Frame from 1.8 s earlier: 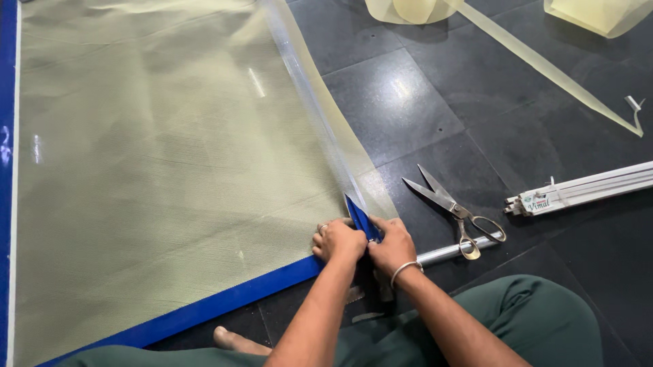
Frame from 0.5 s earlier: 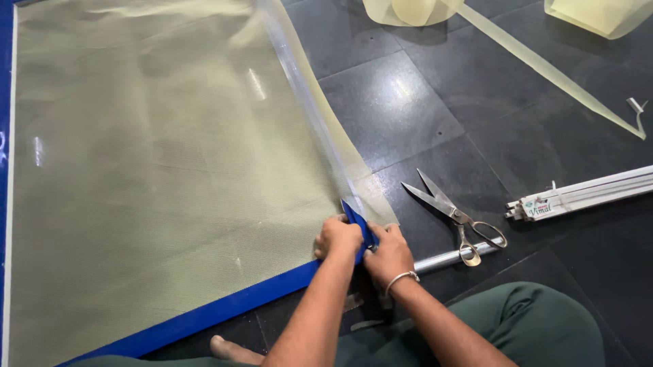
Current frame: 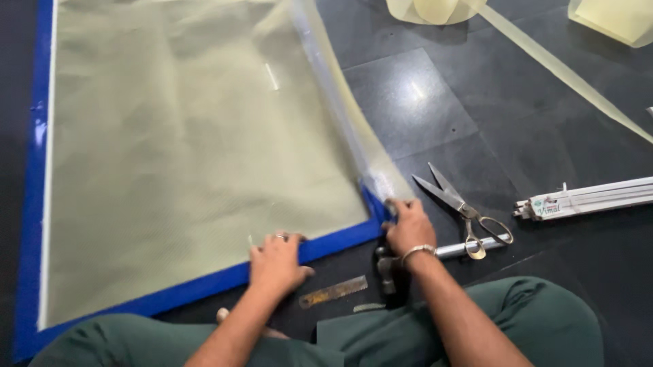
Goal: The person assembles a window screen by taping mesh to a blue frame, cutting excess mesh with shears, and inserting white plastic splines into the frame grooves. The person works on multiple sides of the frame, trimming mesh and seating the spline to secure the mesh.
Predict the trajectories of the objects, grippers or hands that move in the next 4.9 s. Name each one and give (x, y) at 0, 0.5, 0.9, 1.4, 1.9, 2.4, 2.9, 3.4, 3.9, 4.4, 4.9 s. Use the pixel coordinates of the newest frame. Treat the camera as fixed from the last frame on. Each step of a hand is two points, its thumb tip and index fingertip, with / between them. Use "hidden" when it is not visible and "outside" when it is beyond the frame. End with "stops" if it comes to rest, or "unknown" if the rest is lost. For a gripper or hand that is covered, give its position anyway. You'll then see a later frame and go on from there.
long white plastic spline: hidden outside outside outside outside (19, 355) (71, 317) (137, 320) (130, 336) (114, 347) outside
rusty hacksaw blade: (334, 292) (334, 292) (334, 292) (334, 292) (334, 292) (334, 292) (334, 292) (334, 292) (323, 312) (264, 281) (165, 317)
blue window screen frame: (189, 117) (194, 116) (230, 115) stops
pale yellow mesh sheet: (199, 117) (206, 112) (222, 119) stops
left hand: (310, 274)/(301, 241) (281, 282)/(266, 255) outside/(48, 366) outside outside outside (46, 329)/(33, 325) (111, 334)/(110, 325) (124, 340)/(128, 326) (131, 337)/(135, 323) (137, 340)/(140, 324)
right hand: (386, 226)/(389, 203) (323, 303)/(317, 282) (288, 284)/(290, 262) (286, 281)/(285, 262) (186, 366)/(169, 342) (319, 238)/(314, 238) (359, 218)/(351, 219) (328, 315)/(326, 292) (326, 315)/(322, 299) (255, 296)/(256, 290) (142, 344)/(158, 339)

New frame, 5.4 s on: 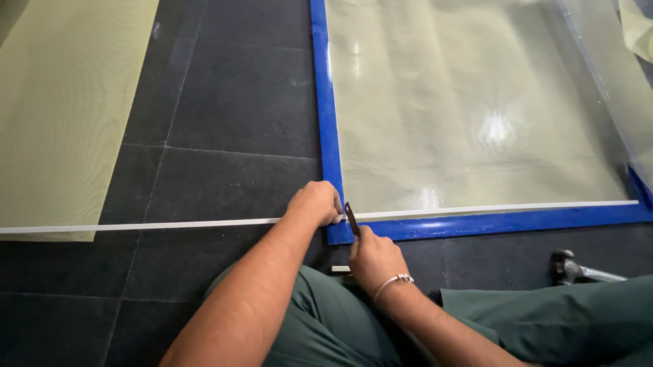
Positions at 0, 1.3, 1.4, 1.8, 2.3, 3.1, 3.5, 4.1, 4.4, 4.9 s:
rusty hacksaw blade: (353, 222) (364, 205) (381, 203) (396, 236) (408, 339) (373, 240) (367, 214) (350, 222) (347, 222) (347, 217)
right hand: (357, 239)/(362, 241) (374, 225)/(381, 220) (395, 216)/(403, 218) (421, 196)/(416, 201) (356, 283)/(359, 257) (368, 244)/(361, 237) (364, 221)/(364, 211) (351, 232)/(355, 239) (350, 232)/(354, 239) (349, 228)/(350, 231)

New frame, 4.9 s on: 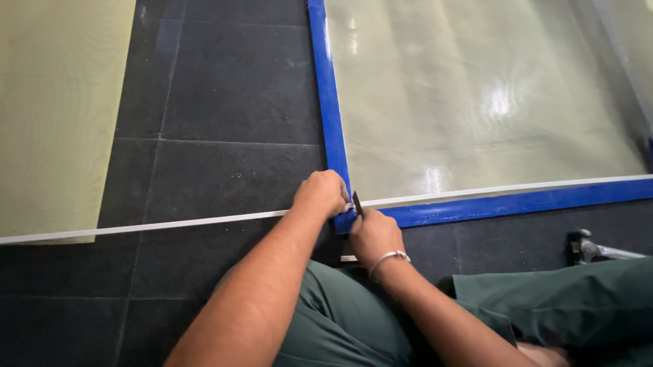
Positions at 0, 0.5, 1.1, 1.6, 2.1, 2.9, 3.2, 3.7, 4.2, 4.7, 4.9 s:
long white plastic spline: (320, 209) (323, 209) (339, 214) (463, 244) (514, 222) (502, 217) (497, 218) (496, 222) (497, 226) (485, 229) (494, 230)
rusty hacksaw blade: (358, 206) (355, 202) (466, 198) (526, 197) (502, 211) (470, 215) (467, 215) (466, 218) (471, 229) (464, 212) (482, 222)
left hand: (343, 208)/(346, 198) (344, 208)/(347, 199) (343, 211)/(343, 200) (374, 224)/(367, 220) (455, 214)/(442, 213) (455, 217)/(443, 218) (453, 216)/(440, 216) (450, 217)/(440, 216) (449, 217)/(439, 216) (443, 215)/(435, 213) (449, 218)/(440, 216)
right hand: (360, 216)/(360, 219) (358, 213)/(360, 221) (466, 212)/(457, 205) (538, 204)/(525, 206) (505, 228)/(499, 218) (475, 234)/(474, 228) (476, 242)/(475, 232) (476, 245)/(473, 233) (474, 248)/(474, 237) (475, 245)/(472, 226) (487, 247)/(485, 231)

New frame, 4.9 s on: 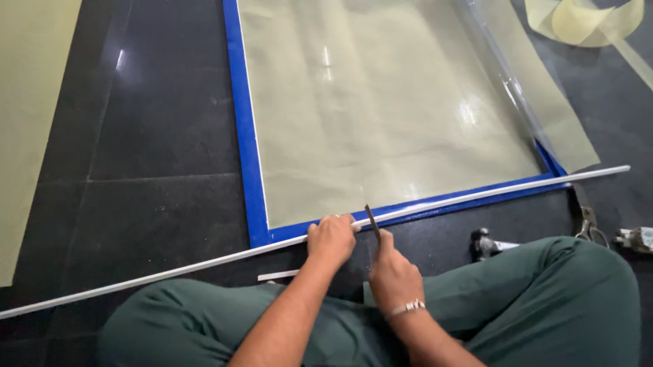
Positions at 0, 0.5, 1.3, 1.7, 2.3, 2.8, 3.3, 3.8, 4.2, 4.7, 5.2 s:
long white plastic spline: (326, 231) (328, 230) (195, 278) (171, 279) stops
frame-width white spline piece: hidden hidden (506, 186) (477, 224) (358, 203) (374, 176) (388, 171) (405, 188) (416, 197) stops
rusty hacksaw blade: (374, 227) (401, 273) stops
left hand: (355, 227)/(350, 225) (360, 226)/(356, 223) (353, 274)/(353, 275) (346, 243)/(341, 243) (218, 187)/(228, 188) (239, 180)/(233, 176) (251, 172)/(252, 164) (260, 201)/(257, 195) (264, 226)/(264, 218) (270, 246)/(266, 226) (292, 244)/(289, 226)
right hand: (381, 249)/(381, 235) (381, 227)/(385, 206) (383, 245)/(400, 237) (362, 244)/(360, 229) (339, 199)/(338, 186) (412, 173)/(406, 170) (421, 172)/(416, 169) (412, 187)/(410, 185) (383, 201)/(375, 199) (336, 240)/(330, 212) (342, 237)/(337, 217)

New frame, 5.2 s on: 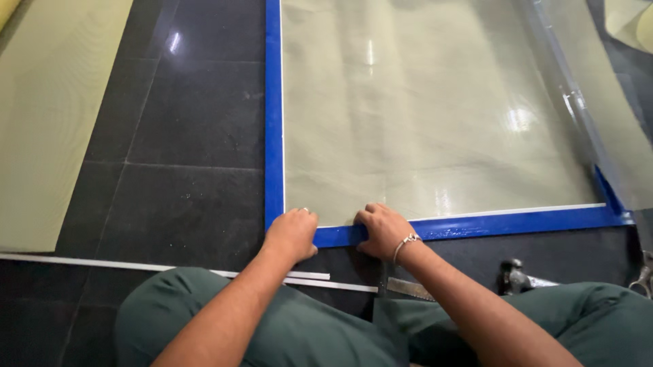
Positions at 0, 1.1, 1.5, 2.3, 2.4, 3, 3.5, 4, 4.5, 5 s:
frame-width white spline piece: (449, 216) (412, 214) (397, 217) (405, 218) (407, 217) (361, 242) stops
left hand: (311, 247)/(310, 229) (267, 232)/(253, 209) (388, 243)/(374, 213) (388, 242)/(377, 213) (388, 242)/(377, 214) (372, 240)/(351, 210) (312, 235)/(289, 201) (284, 241)/(259, 209) (315, 240)/(302, 212) (317, 242)/(307, 215)
right hand: (362, 247)/(359, 226) (438, 237)/(441, 209) (421, 242)/(427, 215) (482, 250)/(478, 223) (499, 247)/(494, 225) (536, 240)/(525, 230) (533, 244)/(521, 226) (501, 248)/(487, 219) (505, 214)/(510, 191) (639, 279)/outside

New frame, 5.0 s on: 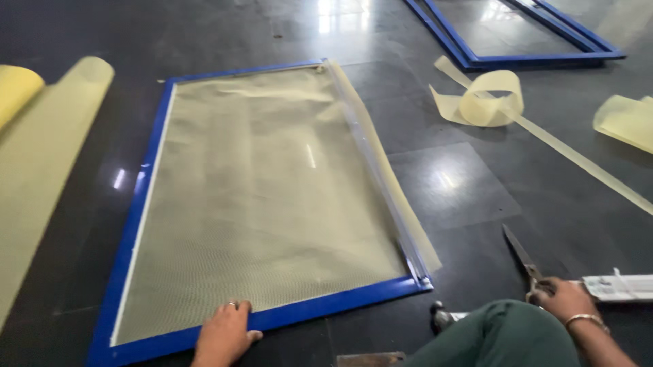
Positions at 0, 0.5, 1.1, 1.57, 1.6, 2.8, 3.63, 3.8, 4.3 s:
large metal shears: (534, 273) (536, 270) (550, 254) (413, 279) (418, 277) (470, 231) (480, 297) (468, 289) (431, 250)
left hand: (259, 336)/(245, 312) (263, 336)/(249, 310) (289, 335)/(274, 310) (293, 324)/(282, 304) (296, 320)/(285, 300) (447, 268)/(428, 252) (433, 231)/(428, 230) (460, 248)/(445, 233) (466, 255)/(455, 255)
right hand: (524, 287)/(535, 274) (529, 293)/(546, 280) (541, 266)/(527, 272) (400, 294)/(425, 288) (403, 291)/(427, 285) (457, 253)/(465, 248) (477, 331)/(500, 309) (457, 308)/(482, 292) (445, 293)/(451, 286)

